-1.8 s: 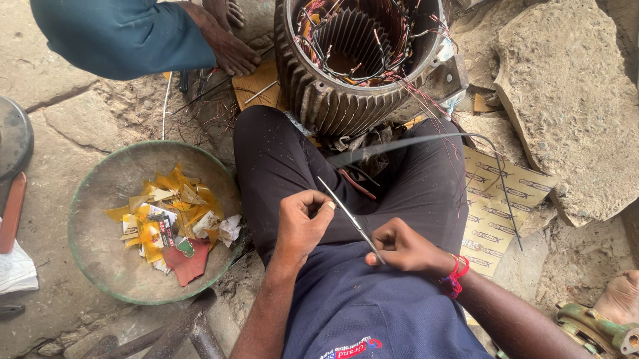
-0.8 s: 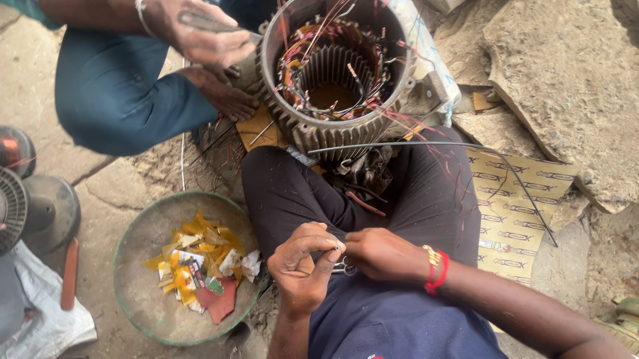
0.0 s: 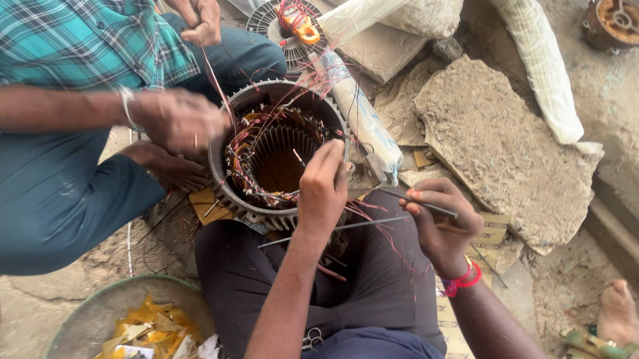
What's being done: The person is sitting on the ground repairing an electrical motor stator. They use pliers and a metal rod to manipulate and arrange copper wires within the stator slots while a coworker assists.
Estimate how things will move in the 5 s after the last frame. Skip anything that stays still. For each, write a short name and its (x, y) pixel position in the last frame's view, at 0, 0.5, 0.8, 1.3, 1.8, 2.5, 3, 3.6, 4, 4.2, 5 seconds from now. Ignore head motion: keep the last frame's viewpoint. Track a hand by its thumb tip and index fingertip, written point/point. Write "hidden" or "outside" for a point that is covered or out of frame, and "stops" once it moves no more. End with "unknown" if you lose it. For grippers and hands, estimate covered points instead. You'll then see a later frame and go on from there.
short dark sleeve piece: (424, 204) (387, 172) (381, 168) (386, 167) (380, 168) (371, 173) (360, 181) (328, 148) (329, 149) (314, 149) hidden
left hand: (344, 163)/(340, 142) (342, 159)/(338, 152) (341, 162)/(338, 152) (342, 162)/(338, 152) (342, 159)/(337, 152) (340, 162)/(335, 151) (336, 160)/(334, 148) (317, 162)/(316, 145) (314, 162)/(315, 146) (308, 162)/(310, 145) (319, 151)/(315, 140)
right hand: (409, 200)/(413, 193) (375, 169)/(380, 163) (371, 168)/(377, 159) (379, 164)/(383, 160) (371, 167)/(378, 161) (360, 171)/(371, 164) (348, 175)/(356, 172) (329, 151)/(332, 146) (318, 152)/(322, 145) (314, 155)/(316, 146) (347, 185)/(355, 171)

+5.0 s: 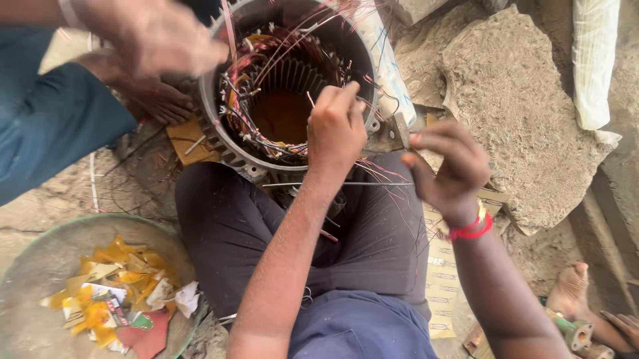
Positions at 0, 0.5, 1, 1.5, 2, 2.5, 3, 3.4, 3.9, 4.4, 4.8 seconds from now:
long grey insulating sleeve: (389, 183) (370, 190) (436, 100) (365, 61) (356, 56) (342, 53) (333, 48) (335, 48) (347, 51) (385, 203) (425, 254)
left hand: (358, 102)/(356, 87) (314, 144)/(318, 120) (342, 85)/(329, 66) (337, 77)/(316, 59) (339, 73)/(313, 56) (312, 57)/(319, 53) (315, 48)/(319, 48) (318, 46)/(320, 44) (336, 58)/(338, 49) (370, 270)/(347, 257) (376, 335)/(371, 325)
right hand: (396, 150)/(412, 135) (390, 205)/(390, 196) (454, 118)/(457, 113) (379, 72)/(381, 67) (362, 65)/(360, 55) (338, 51)/(331, 42) (323, 48)/(320, 41) (322, 42)/(322, 43) (344, 52)/(345, 52) (412, 197)/(412, 197) (378, 314)/(376, 313)

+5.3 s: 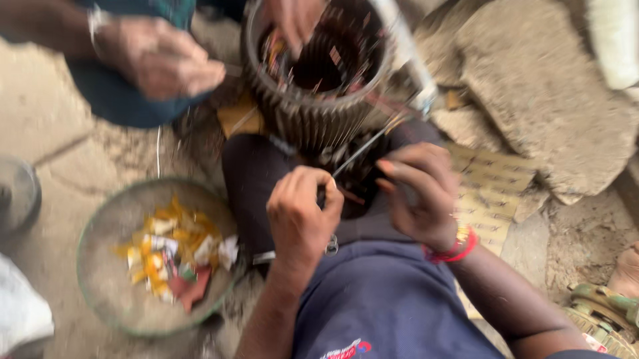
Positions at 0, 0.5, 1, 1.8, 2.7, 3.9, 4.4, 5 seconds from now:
steel scissors: (266, 257) (302, 268) (359, 254) (337, 242) (332, 231) (324, 269) (261, 255) (261, 255)
long grey insulating sleeve: (367, 146) (355, 165) (361, 156) (375, 148) (374, 143) (382, 142) stops
short dark sleeve piece: hidden hidden hidden hidden hidden (338, 217) (383, 191) (398, 21)
left hand: (330, 182)/(325, 184) (297, 218)/(295, 216) (297, 218)/(296, 219) (308, 213)/(309, 216) (308, 213)/(312, 214) (335, 215)/(333, 221) (383, 183)/(380, 181) (346, 35)/(345, 22)
right hand: (384, 175)/(385, 164) (328, 267)/(329, 259) (403, 256)/(403, 251) (360, 284)/(369, 273) (349, 272)/(375, 261) (347, 271)/(348, 268) (368, 205)/(366, 195) (394, 24)/(394, 16)

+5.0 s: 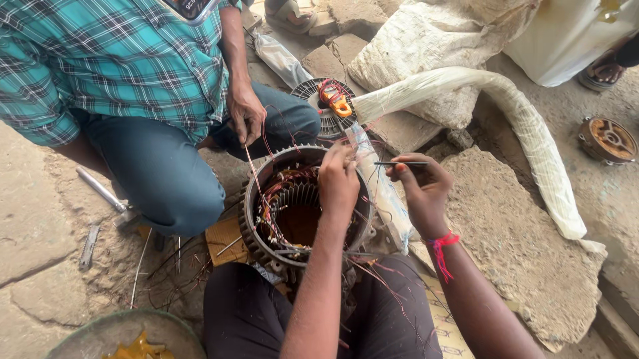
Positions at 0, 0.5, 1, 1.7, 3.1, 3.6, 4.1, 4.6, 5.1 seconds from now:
short dark sleeve piece: (401, 164) (377, 165) (370, 166) (332, 168) (325, 165) (320, 166) (336, 169) (367, 211) (353, 190)
left hand: (352, 164)/(352, 153) (345, 167)/(346, 161) (344, 167)/(344, 163) (321, 188)/(312, 167) (334, 189)/(321, 168) (338, 183)/(313, 168) (331, 182)/(333, 162) (371, 218)/(366, 210) (346, 178)/(342, 183)
right hand: (398, 166)/(398, 159) (373, 167)/(373, 162) (367, 168)/(367, 162) (334, 169)/(332, 162) (330, 167)/(329, 164) (327, 169)/(326, 165) (346, 176)/(335, 164) (382, 230)/(374, 210) (369, 225)/(367, 213)

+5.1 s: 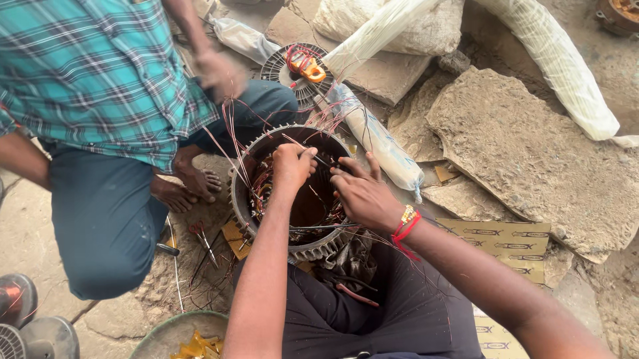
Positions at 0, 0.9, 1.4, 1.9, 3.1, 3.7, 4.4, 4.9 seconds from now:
short dark sleeve piece: (321, 162) (325, 159) (323, 155) (320, 150) (318, 153) (322, 153) (314, 149) (317, 144)
left hand: (314, 150)/(313, 156) (319, 156)/(316, 154) (303, 152)/(292, 151) (315, 152)/(308, 155) (321, 152)/(315, 160) (317, 152)/(313, 153) (316, 151)/(315, 145) (315, 152)/(315, 144)
right hand: (341, 193)/(338, 181) (342, 192)/(336, 174) (343, 192)/(337, 174) (343, 192)/(337, 175) (345, 196)/(334, 171) (344, 194)/(331, 165) (343, 150)/(340, 143) (323, 135)/(320, 131)

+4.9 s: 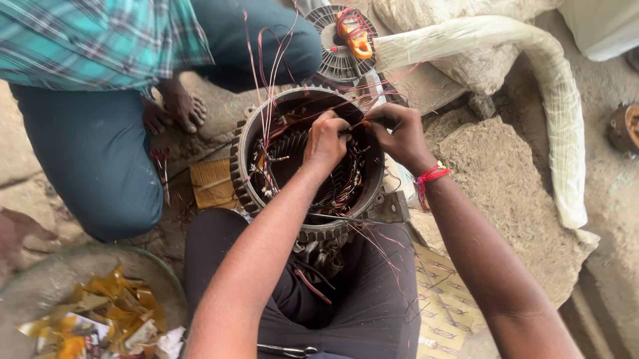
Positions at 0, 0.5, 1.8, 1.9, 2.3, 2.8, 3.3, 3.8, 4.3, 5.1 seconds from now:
short dark sleeve piece: (350, 128) (348, 130) (353, 121) (354, 120) (355, 118) (356, 116) (368, 128) (361, 130) (365, 126) hidden
left hand: (345, 135)/(349, 127) (339, 134)/(346, 128) (353, 129)/(349, 123) (352, 126)/(349, 125) (343, 112)/(347, 112) (351, 123)/(351, 121) (367, 131)/(367, 127) (357, 133)/(358, 130) stops
right hand: (368, 124)/(367, 118) (358, 132)/(358, 119) (348, 120)/(351, 116) (346, 120)/(348, 116) (360, 100)/(359, 98) (361, 121)/(356, 111) (374, 141)/(368, 138) (378, 133)/(352, 137) (381, 123)/(362, 128) (365, 123)/(370, 125)

